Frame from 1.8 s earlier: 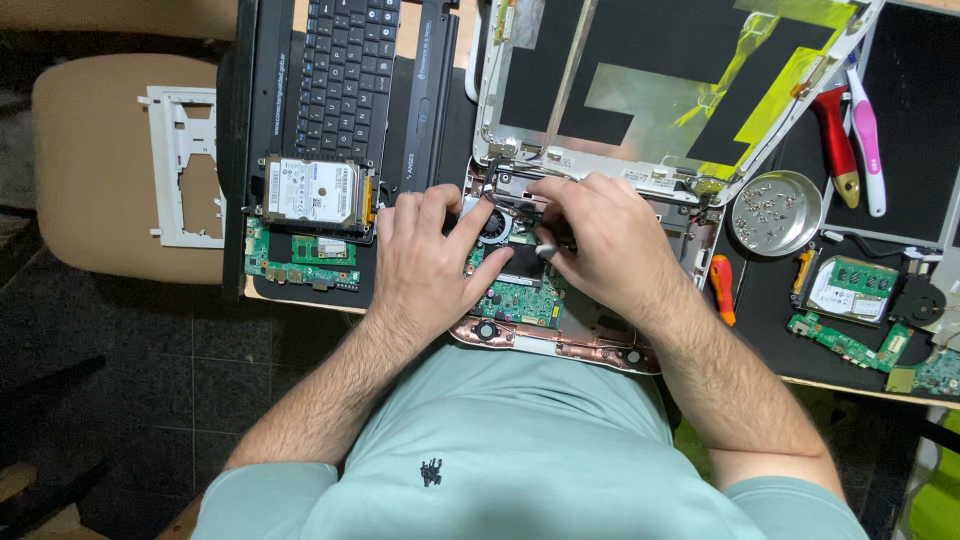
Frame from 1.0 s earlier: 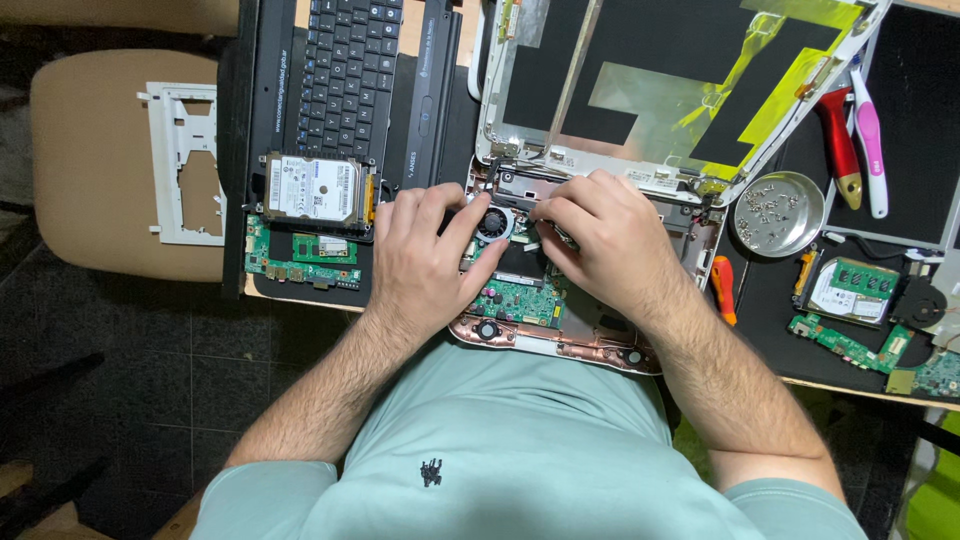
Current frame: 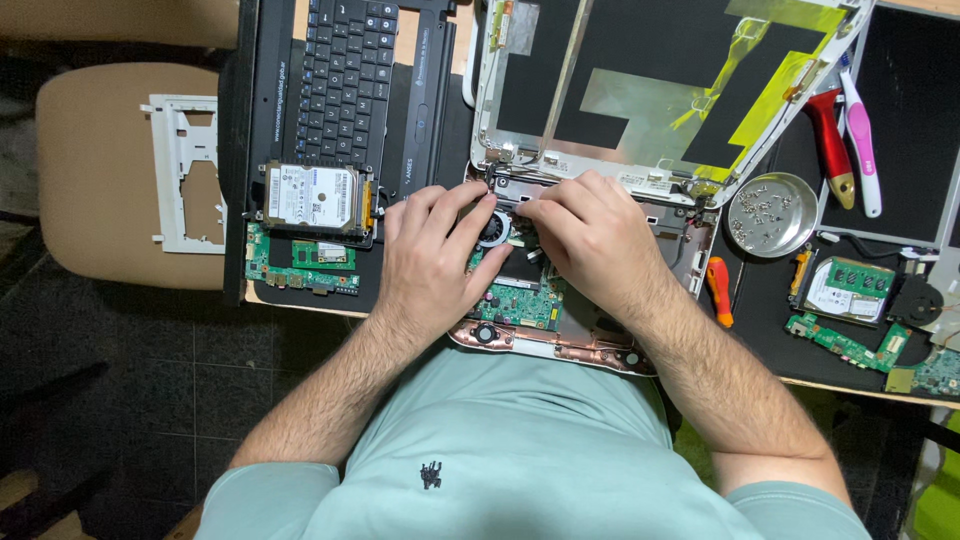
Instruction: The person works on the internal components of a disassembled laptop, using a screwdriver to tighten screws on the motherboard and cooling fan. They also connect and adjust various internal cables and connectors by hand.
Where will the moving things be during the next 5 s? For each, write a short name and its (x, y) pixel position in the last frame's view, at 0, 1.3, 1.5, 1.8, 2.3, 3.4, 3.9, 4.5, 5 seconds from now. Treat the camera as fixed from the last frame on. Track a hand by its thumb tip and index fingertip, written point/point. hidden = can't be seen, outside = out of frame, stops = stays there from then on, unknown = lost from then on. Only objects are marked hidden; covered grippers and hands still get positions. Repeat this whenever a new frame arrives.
left hand: (508, 242)/(493, 199) (505, 244)/(496, 202) (502, 243)/(495, 207) (505, 245)/(493, 207) (508, 243)/(492, 204) (513, 254)/(493, 209) (517, 253)/(493, 205) (519, 249)/(490, 205) (521, 261)/(490, 205)

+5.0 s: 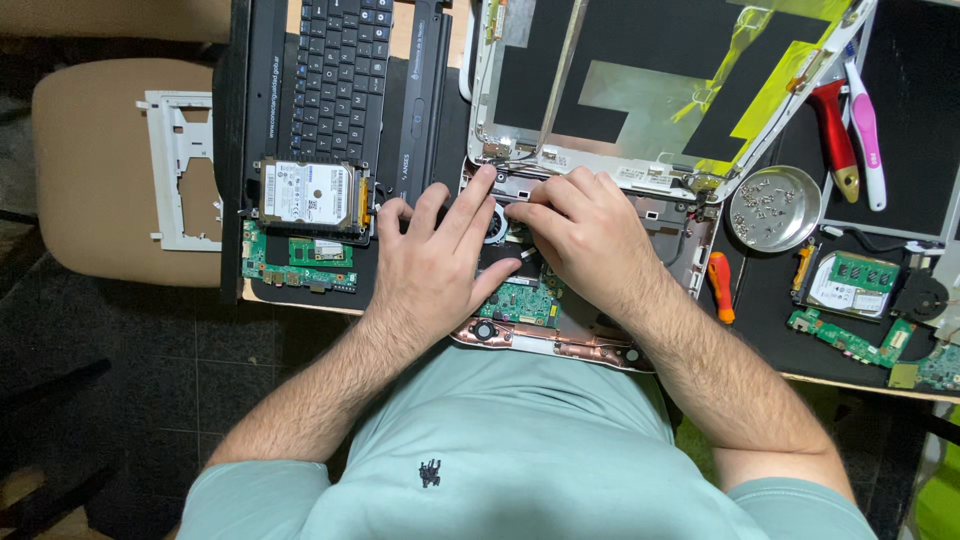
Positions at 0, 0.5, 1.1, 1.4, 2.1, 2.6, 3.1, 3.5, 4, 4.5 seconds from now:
left hand: (519, 257)/(487, 201) (524, 265)/(487, 201) (481, 160)/(457, 99) (486, 161)/(468, 96) (474, 175)/(467, 97) (476, 173)/(469, 94) (478, 171)/(466, 92) (476, 171)/(468, 91) (479, 171)/(467, 91) (445, 179)/(453, 127)

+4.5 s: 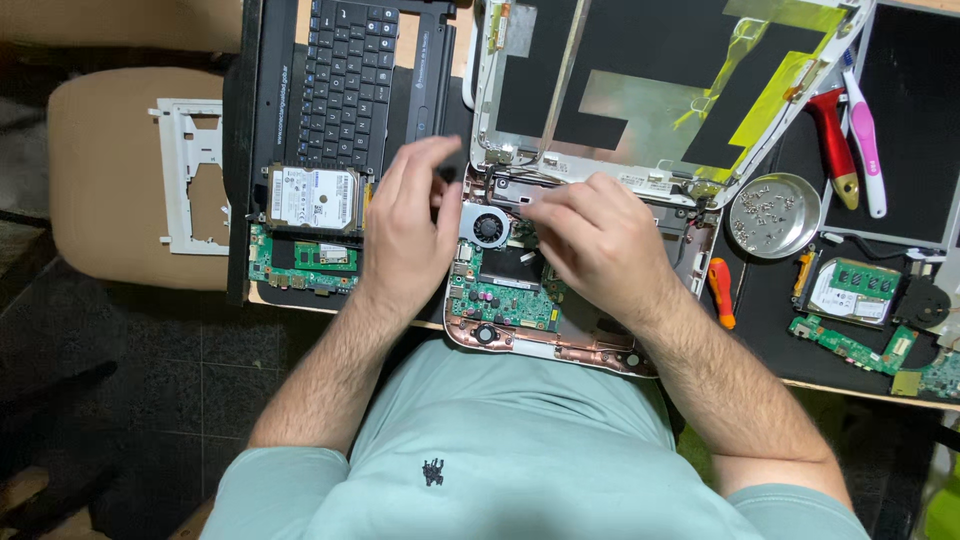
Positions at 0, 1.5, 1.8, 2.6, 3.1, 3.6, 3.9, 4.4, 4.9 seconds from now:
orange-handled screwdriver: (722, 289) (722, 289) (722, 289) (722, 289) (722, 289) (725, 291) (747, 277) (758, 288) (755, 288)
long black cable with small connector: hidden (584, 261) (576, 261) (625, 267) stops
left hand: (448, 183)/(456, 132) (551, 267)/(540, 224) (556, 269)/(545, 226) (551, 275)/(546, 230) (507, 294)/(480, 315) (513, 297)/(483, 319) (517, 298)/(486, 320) (512, 304)/(479, 323) (494, 295)/(491, 300)
right hand: (538, 216)/(523, 212) (616, 246)/(605, 239) (598, 230)/(600, 232) (601, 304)/(598, 308) (731, 320)/(728, 312) (717, 311)/(734, 291) (735, 302)/(739, 290) (744, 321)/(759, 286) (650, 323)/(649, 310)

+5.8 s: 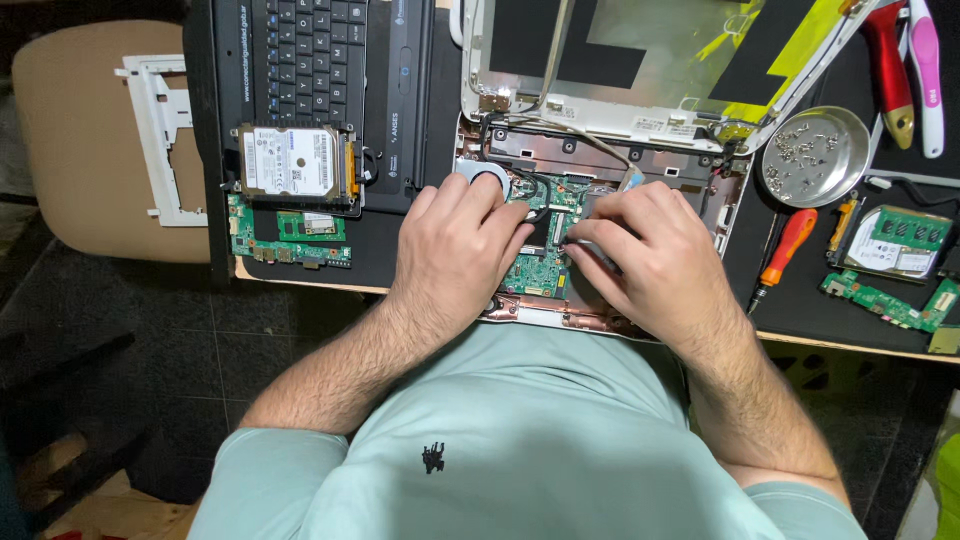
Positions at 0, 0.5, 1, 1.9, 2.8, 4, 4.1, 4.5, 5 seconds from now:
long black cable with small connector: hidden hidden hidden hidden hidden (586, 229) (585, 231) (611, 257) (592, 228)
left hand: (529, 217)/(517, 211) (512, 213)/(499, 213) (497, 202)/(478, 127) (505, 210)/(455, 81) (504, 207)/(461, 88) (572, 241)/(546, 236) (575, 245)/(551, 239) (573, 239)/(565, 240) (572, 216)/(562, 225)
right hand: (576, 237)/(575, 232) (539, 209)/(550, 216) (533, 202)/(540, 213) (529, 195)/(533, 203) (546, 218)/(552, 217) (596, 223)/(597, 217) (591, 226)/(586, 225) (583, 245)/(582, 231) (606, 219)/(600, 225)

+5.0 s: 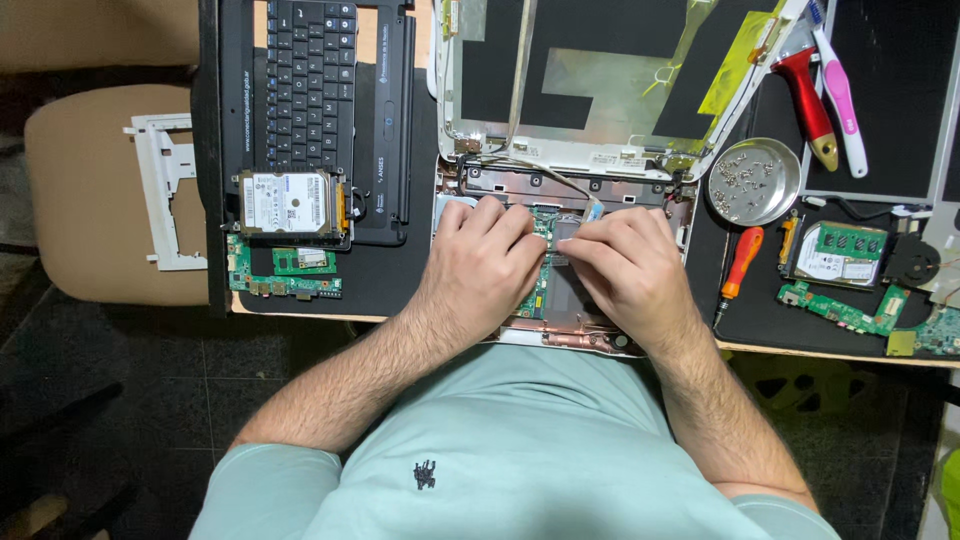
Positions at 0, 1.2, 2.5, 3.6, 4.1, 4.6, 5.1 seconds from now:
long black cable with small connector: (561, 253) (572, 225) stops
left hand: (540, 242)/(531, 251) (540, 229)/(534, 228) (539, 230)/(531, 230) (539, 215)/(536, 216) (545, 210)/(548, 215) stops
right hand: (570, 244)/(565, 249) (587, 234)/(577, 242) stops

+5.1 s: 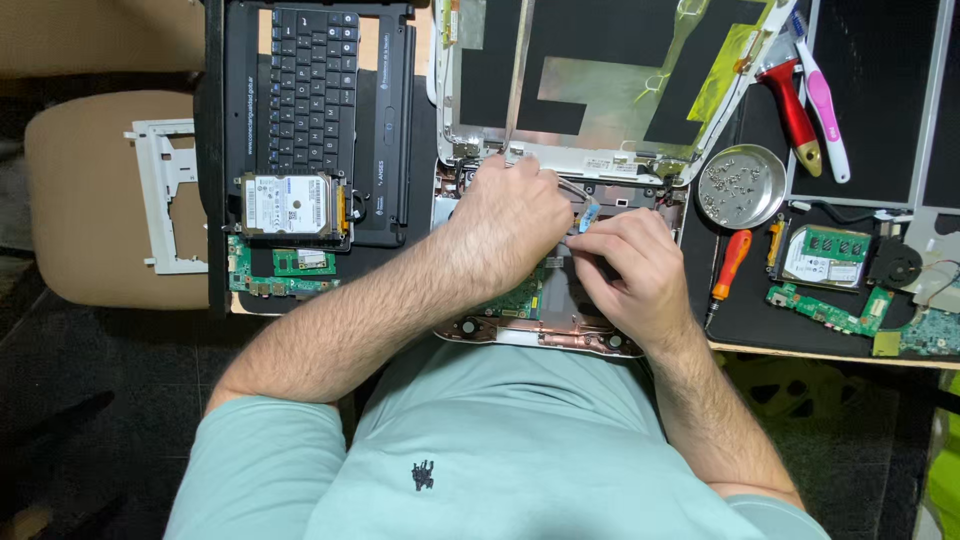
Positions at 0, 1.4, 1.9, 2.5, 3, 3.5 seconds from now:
left hand: (538, 216)/(545, 211) (529, 235)/(529, 218) (449, 244)/(454, 225) (492, 251)/(485, 250) (504, 235)/(504, 239) (505, 238)/(501, 242)
right hand: (580, 239)/(568, 245) (565, 241)/(555, 228) (564, 242)/(559, 238) (564, 243)/(562, 243) (566, 245)/(564, 247) (554, 249)/(546, 243)

